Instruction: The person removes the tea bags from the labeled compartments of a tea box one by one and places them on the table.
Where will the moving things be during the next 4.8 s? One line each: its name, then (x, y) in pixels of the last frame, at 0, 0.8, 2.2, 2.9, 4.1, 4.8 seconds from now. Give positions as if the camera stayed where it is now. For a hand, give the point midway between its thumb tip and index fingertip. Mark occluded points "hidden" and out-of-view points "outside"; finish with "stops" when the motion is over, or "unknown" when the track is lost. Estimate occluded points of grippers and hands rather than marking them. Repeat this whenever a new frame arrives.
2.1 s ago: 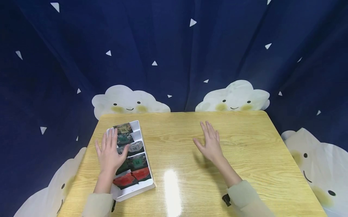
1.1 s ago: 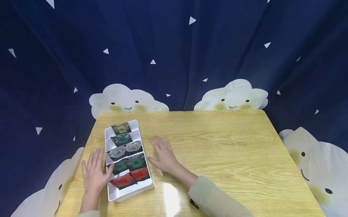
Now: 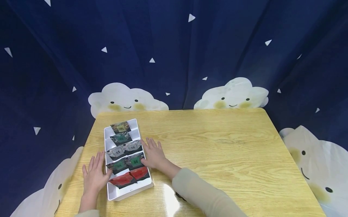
white compartment tea box: (127, 159) (132, 157) (163, 146) (172, 145) (187, 147) (190, 151)
left hand: (109, 159) (114, 157) (147, 144) unknown
right hand: (143, 149) (147, 147) (178, 140) (188, 140) (202, 143) (206, 147)

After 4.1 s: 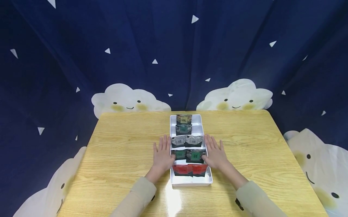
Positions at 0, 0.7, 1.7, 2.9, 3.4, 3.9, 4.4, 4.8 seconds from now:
red tea bag: (182, 170) (182, 170) (182, 170) (182, 170) (188, 175) (188, 174) (188, 167) (180, 154)
left hand: (173, 145) (176, 149) (175, 149) (188, 170) (188, 171) (185, 171) (185, 164) (176, 151)

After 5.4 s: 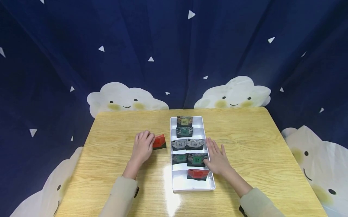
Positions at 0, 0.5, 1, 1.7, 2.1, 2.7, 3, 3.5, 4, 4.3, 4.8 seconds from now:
left hand: (156, 139) (158, 138) (159, 137) (161, 137) (161, 137) (160, 136) (160, 132) (176, 137) (198, 157) (202, 168) (202, 171)

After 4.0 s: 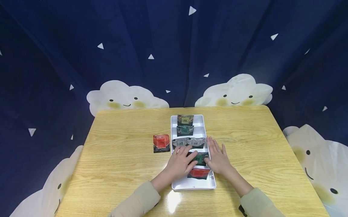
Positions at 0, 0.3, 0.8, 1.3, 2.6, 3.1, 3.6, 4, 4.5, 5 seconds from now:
red tea bag: (199, 174) (199, 174) (199, 174) (201, 173) (193, 165) (174, 154) (151, 144) (141, 145) (142, 144) (145, 145)
left hand: (198, 156) (202, 167) (203, 170) (201, 169) (192, 162) (173, 149) (151, 141) (143, 141) stops

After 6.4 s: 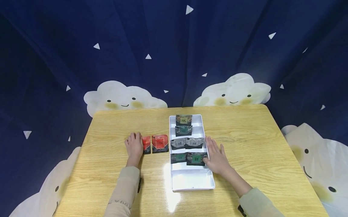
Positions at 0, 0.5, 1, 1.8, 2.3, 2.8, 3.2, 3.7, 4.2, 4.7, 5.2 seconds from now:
green tea bag: (179, 157) (179, 157) (179, 157) (179, 157) (179, 157) (183, 157) (183, 155) (182, 148) (172, 142) (159, 145) (160, 159)
left hand: (142, 135) (152, 133) (167, 138) (184, 151) (184, 152) (183, 152) (182, 151) (179, 145) (168, 138) (156, 143) (159, 153)

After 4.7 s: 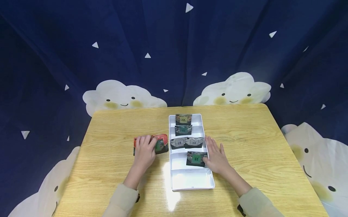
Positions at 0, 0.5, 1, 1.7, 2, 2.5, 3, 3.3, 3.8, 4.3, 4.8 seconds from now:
green tea bag: (158, 146) (160, 159) (162, 164) (163, 163) (163, 163) (160, 164) stops
left hand: (156, 142) (159, 153) (162, 156) (162, 154) (162, 154) (163, 153) (168, 145) (179, 146) (194, 151) (196, 151) (193, 151)

